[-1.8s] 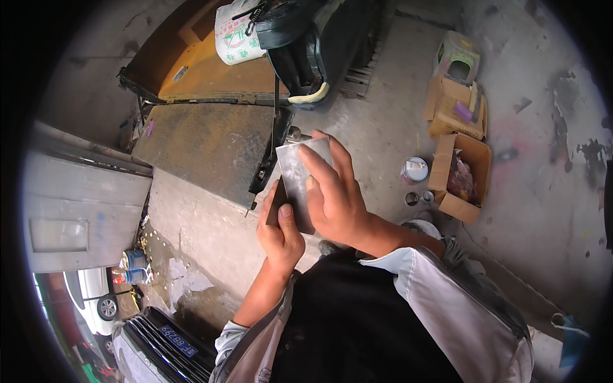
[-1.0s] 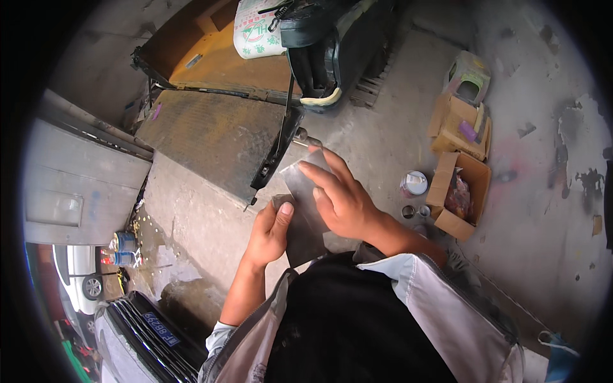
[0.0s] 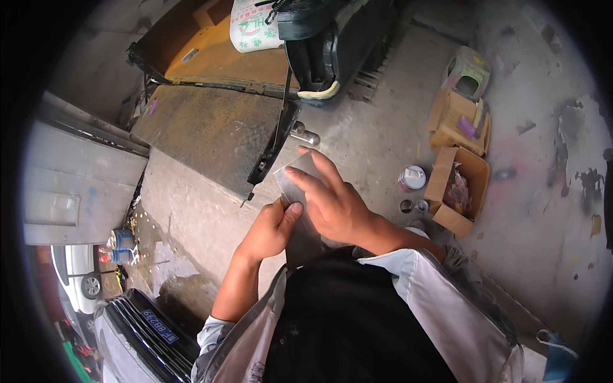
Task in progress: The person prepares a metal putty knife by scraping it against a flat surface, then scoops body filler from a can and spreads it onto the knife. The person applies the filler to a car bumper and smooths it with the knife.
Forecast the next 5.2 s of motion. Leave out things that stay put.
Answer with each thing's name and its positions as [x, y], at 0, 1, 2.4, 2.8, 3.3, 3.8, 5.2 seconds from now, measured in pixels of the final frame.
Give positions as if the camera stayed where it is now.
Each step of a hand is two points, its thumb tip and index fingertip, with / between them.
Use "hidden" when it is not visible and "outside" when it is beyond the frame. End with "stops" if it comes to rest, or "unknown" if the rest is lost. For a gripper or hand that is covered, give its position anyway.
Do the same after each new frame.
rectangular metal putty scraper: [300, 185] [313, 182] [313, 191] [308, 201] [299, 198] hidden [419, 96]
rectangular metal putty scraper: [302, 239] [300, 234] [286, 229] [258, 207] [279, 201] [296, 203] [377, 102]
left hand: [299, 205]/[296, 211] [305, 206]/[300, 214] [301, 193]/[298, 203] [261, 166]/[267, 170] [285, 176]/[284, 184] [314, 167]/[313, 176] [376, 90]/[378, 88]
right hand: [311, 198]/[292, 171] [324, 186]/[307, 164] [321, 182]/[315, 147] [316, 190]/[309, 157] [309, 189]/[304, 156] unknown

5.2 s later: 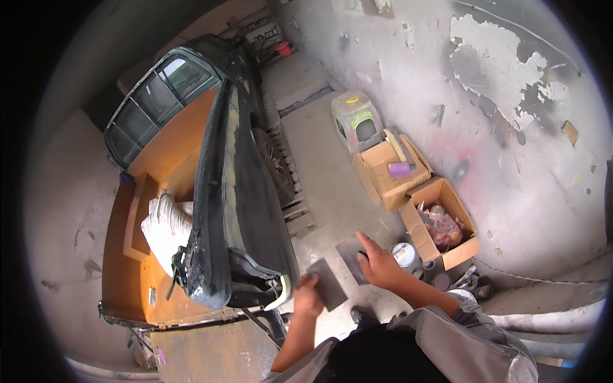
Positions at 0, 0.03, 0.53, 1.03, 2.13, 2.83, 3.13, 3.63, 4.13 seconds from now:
rectangular metal putty scraper: [353, 260] [349, 254] [386, 252] [385, 258] [379, 240] [396, 245] [390, 241] [395, 268] [394, 276]
rectangular metal putty scraper: [327, 284] [330, 283] [335, 256] [364, 255] [374, 283] [353, 279] [380, 284] [343, 275] [364, 278]
left hand: [316, 275]/[316, 270] [318, 274]/[319, 268] [321, 245]/[317, 243] [356, 243]/[354, 239] [377, 261]/[372, 260] [353, 253]/[353, 257] [387, 266]/[388, 272] [351, 249]/[354, 252] [380, 256]/[379, 260]
right hand: [358, 259]/[360, 232] [355, 259]/[354, 234] [390, 249]/[390, 222] [385, 267]/[387, 238] [382, 255]/[380, 235] [400, 247]/[397, 227] [397, 240]/[392, 219] [399, 265]/[387, 252] [401, 271]/[388, 263]

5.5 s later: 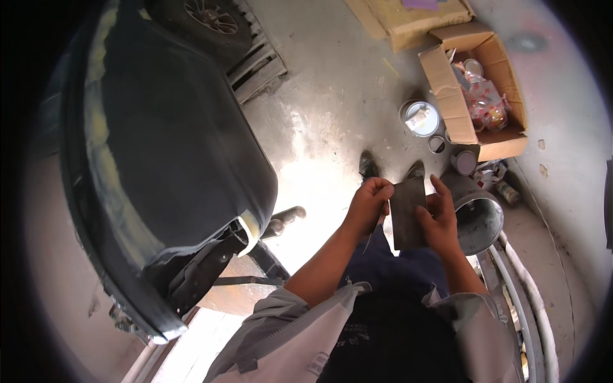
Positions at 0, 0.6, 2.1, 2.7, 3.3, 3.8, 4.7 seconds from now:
rectangular metal putty scraper: [408, 214] [402, 189] [300, 185] [276, 202] [273, 198] [268, 197] [267, 194]
rectangular metal putty scraper: [374, 226] [388, 219] [319, 234] [328, 257] stops
left hand: [390, 185]/[392, 189] [393, 191]/[394, 196] [304, 219]/[308, 221] [309, 249]/[313, 251] stops
right hand: [419, 211]/[432, 177] [410, 185]/[419, 163] [297, 189]/[294, 180] [279, 192]/[275, 180] [278, 193]/[276, 174] [278, 190]/[274, 173] [277, 188]/[274, 170]

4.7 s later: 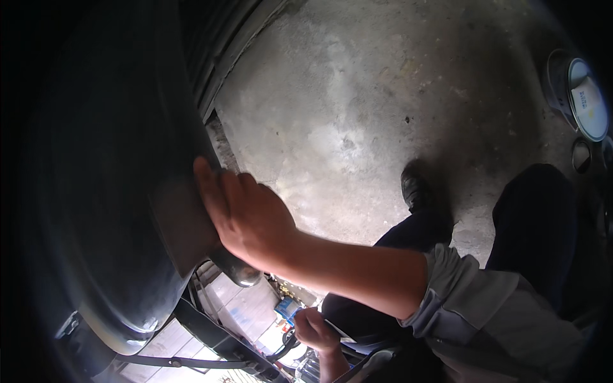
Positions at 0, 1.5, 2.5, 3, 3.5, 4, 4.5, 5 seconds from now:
rectangular metal putty scraper: [184, 225] hidden [440, 194] [542, 120] [528, 122] [524, 122] [506, 125] [528, 118]
rectangular metal putty scraper: [339, 331] [339, 330] [361, 211] [482, 166] [469, 171] [464, 170] [452, 168] [475, 152]
left hand: [309, 310]/[315, 313] [306, 307]/[313, 310] [310, 177]/[313, 164] [243, 211]/[226, 172] [238, 202]/[228, 165] [237, 199]/[226, 163] [239, 180]/[227, 141] [308, 127]/[295, 109]
right hand: [226, 201]/[206, 155] [277, 169]/[277, 124] [414, 248]/[406, 214] [506, 197]/[491, 165] [495, 200]/[481, 174] [491, 197]/[479, 169] [480, 200]/[467, 174] [500, 179]/[490, 160]

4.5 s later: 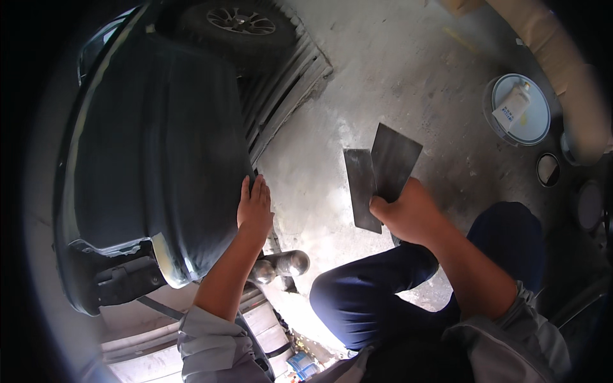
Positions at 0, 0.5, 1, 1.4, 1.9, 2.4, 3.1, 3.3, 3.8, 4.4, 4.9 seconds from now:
rectangular metal putty scraper: [395, 161] [411, 152] [402, 149] [404, 141] [408, 145] [411, 190] [403, 152] [398, 153] [367, 144] [371, 150] [368, 154]
rectangular metal putty scraper: [361, 189] [374, 179] [370, 186] [344, 190] [356, 193] [374, 193] [368, 186] [367, 179] [338, 187] stops
white hardener tube: [511, 107] [511, 107] [511, 107] [511, 107] [511, 107] [511, 107] [511, 107] [511, 107] [511, 107] [508, 106] [488, 173]
left hand: [271, 211]/[266, 187] [316, 183]/[310, 171] [360, 196]/[366, 185] [326, 191]/[329, 188] [333, 161]/[345, 166] [363, 156]/[369, 160] [355, 148]/[364, 158] [359, 146]/[365, 163] [339, 145]/[338, 155] [340, 144]/[342, 164] [341, 148]/[341, 164]
right hand: [377, 202]/[379, 193] [390, 190]/[393, 183] [384, 192]/[384, 186] [395, 173]/[394, 150] [419, 157]/[421, 103] [403, 191]/[390, 142] [407, 162]/[411, 109] [400, 160]/[410, 103] [444, 122]/[446, 91] [512, 99]/[533, 85] [492, 179]/[491, 159]

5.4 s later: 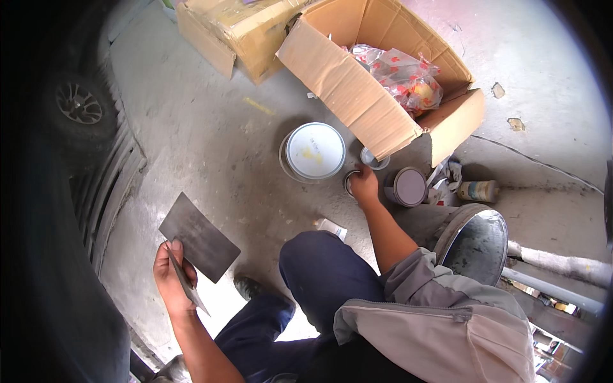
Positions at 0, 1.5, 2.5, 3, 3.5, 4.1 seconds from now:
rectangular metal putty scraper: [200, 237] [195, 245] [155, 217] [139, 235] [169, 245] [281, 217]
rectangular metal putty scraper: [188, 282] [183, 292] [187, 276] [222, 268] [317, 144] [300, 153]
round metal can lid: [315, 150] [254, 203] stops
left hand: [176, 239]/[181, 254] [171, 249]/[177, 263] [133, 243]/[146, 221] [116, 241]/[127, 232] [150, 230]/[160, 207] [291, 235]/[271, 203]
right hand: [354, 173]/[356, 167] [266, 215]/[251, 211] [214, 275]/[210, 242] [250, 272]/[225, 235] [321, 154]/[319, 136] [305, 160]/[301, 150]

